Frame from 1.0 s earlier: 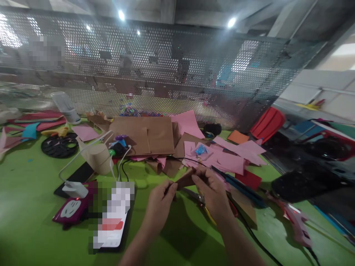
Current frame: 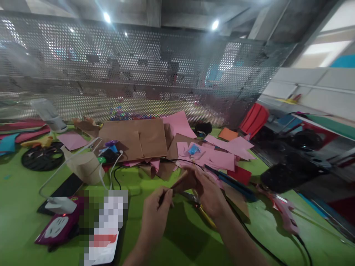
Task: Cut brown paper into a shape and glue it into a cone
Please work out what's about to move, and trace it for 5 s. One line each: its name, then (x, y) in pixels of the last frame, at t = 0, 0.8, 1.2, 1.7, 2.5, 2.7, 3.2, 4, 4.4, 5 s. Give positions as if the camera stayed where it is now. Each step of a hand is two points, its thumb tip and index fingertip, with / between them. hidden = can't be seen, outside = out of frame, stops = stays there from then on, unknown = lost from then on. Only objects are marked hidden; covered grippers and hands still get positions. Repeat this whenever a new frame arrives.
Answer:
folded brown paper piece: (182, 184) (177, 189) (168, 188) (170, 186) (170, 197) (172, 210) (176, 217) (174, 216) stops
yellow and red handled scissors: (199, 205) (199, 205) (199, 205) (199, 205) (199, 205) (199, 205) (199, 203) (189, 167) (194, 172) (194, 172)
left hand: (173, 190)/(172, 203) (167, 185)/(169, 189) (156, 179)/(161, 181) (169, 187)/(169, 182) (161, 183)/(162, 191) (166, 189)/(164, 199) (171, 195)/(172, 201) (170, 194)/(169, 203) (170, 196)/(169, 205) (172, 195)/(170, 193)
right hand: (192, 171)/(184, 173) (180, 182)/(186, 186) (178, 184)/(177, 187) (178, 184)/(177, 186) (179, 185)/(179, 189) (188, 184)/(186, 182) (200, 206)/(192, 194) (194, 175)/(188, 168) (218, 204)/(207, 193) (232, 249)/(221, 225)

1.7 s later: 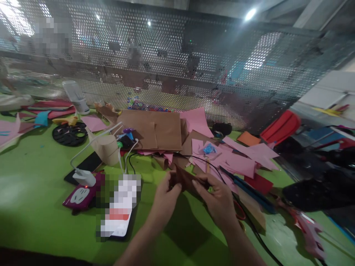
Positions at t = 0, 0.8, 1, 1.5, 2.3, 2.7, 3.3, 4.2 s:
folded brown paper piece: (186, 180) (185, 191) (185, 204) (188, 212) (187, 211) (186, 214) (185, 212) (187, 207)
yellow and red handled scissors: (211, 205) (211, 205) (211, 205) (212, 203) (204, 166) (210, 173) stops
pink hot glue gun: (306, 226) (306, 226) (306, 226) (306, 226) (306, 226) (306, 226) (306, 226) (317, 236)
left hand: (185, 182)/(185, 177) (178, 176)/(177, 184) (181, 183)/(177, 192) (184, 190)/(185, 196) (184, 189)/(182, 197) (185, 190)/(182, 198) (188, 190)/(183, 188) (182, 189)/(186, 186)
right hand: (194, 181)/(193, 182) (196, 181)/(194, 185) (205, 182)/(202, 180) (212, 207)/(205, 193) (210, 175)/(204, 167) (234, 209)/(222, 195) (245, 256)/(233, 230) (328, 245)/(323, 249)

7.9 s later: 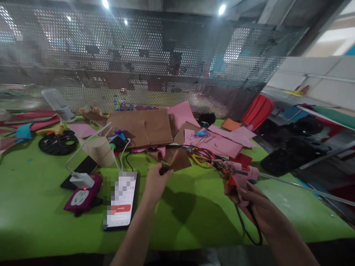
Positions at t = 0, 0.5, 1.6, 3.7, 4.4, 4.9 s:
folded brown paper piece: (177, 160) (176, 156) (178, 158) (188, 163) (194, 170) (178, 157)
pink hot glue gun: (240, 175) (229, 174) (230, 176) (216, 154) (213, 157) (226, 165)
left hand: (172, 169)/(172, 171) (171, 167)/(170, 162) (171, 168)/(170, 161) (174, 170)/(179, 163) (183, 173)/(186, 175) (171, 167)/(174, 171)
right hand: (236, 186)/(231, 182) (227, 180)/(218, 181) (223, 185)/(219, 194) (204, 161)/(205, 168) (201, 168)/(205, 167) (220, 167)/(212, 175)

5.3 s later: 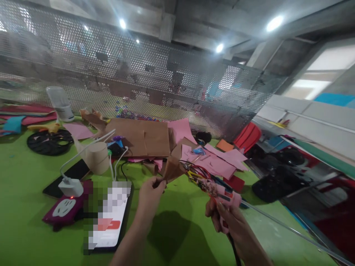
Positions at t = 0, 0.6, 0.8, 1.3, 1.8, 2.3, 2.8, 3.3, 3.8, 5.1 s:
pink hot glue gun: (223, 196) (217, 198) (215, 198) (207, 197) (205, 197) (204, 197) (206, 197) (208, 196) (204, 198) (209, 195)
right hand: (215, 200)/(209, 210) (208, 204)/(207, 217) (206, 203)/(206, 217) (199, 204)/(198, 218) (197, 203)/(198, 217) (195, 205)/(197, 216) (198, 201)/(199, 216) (199, 200)/(201, 214) (196, 205)/(199, 216) (201, 200)/(198, 211)

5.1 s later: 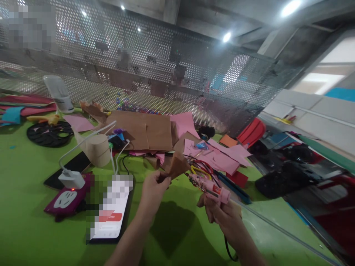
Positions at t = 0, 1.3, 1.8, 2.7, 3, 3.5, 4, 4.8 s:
folded brown paper piece: (177, 166) (177, 165) (178, 165) (178, 165) (177, 165) (176, 168) (167, 192) (164, 194)
pink hot glue gun: (213, 191) (212, 191) (211, 189) (210, 189) (213, 188) (215, 189) (210, 206) (200, 205)
left hand: (171, 178)/(171, 178) (171, 178)/(171, 178) (171, 177)/(171, 178) (171, 178)/(171, 179) (170, 178)/(171, 178) (170, 180)/(170, 174) (153, 207)/(161, 194) (158, 209)/(160, 198)
right hand: (205, 195)/(201, 206) (205, 196)/(204, 210) (207, 195)/(201, 202) (205, 196)/(202, 207) (207, 194)/(203, 207) (214, 196)/(205, 200) (209, 212)/(204, 224) (199, 211)/(199, 226)

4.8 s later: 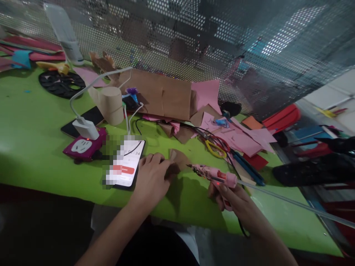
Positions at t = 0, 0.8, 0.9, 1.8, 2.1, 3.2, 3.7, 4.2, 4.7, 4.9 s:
right hand: (217, 182)/(212, 195) (214, 183)/(215, 200) (214, 183)/(215, 199) (213, 183)/(215, 200) (212, 183)/(214, 199) (216, 182)/(215, 195) (216, 183)/(218, 197) (217, 180)/(220, 197) (217, 177)/(210, 184) (217, 177)/(210, 187)

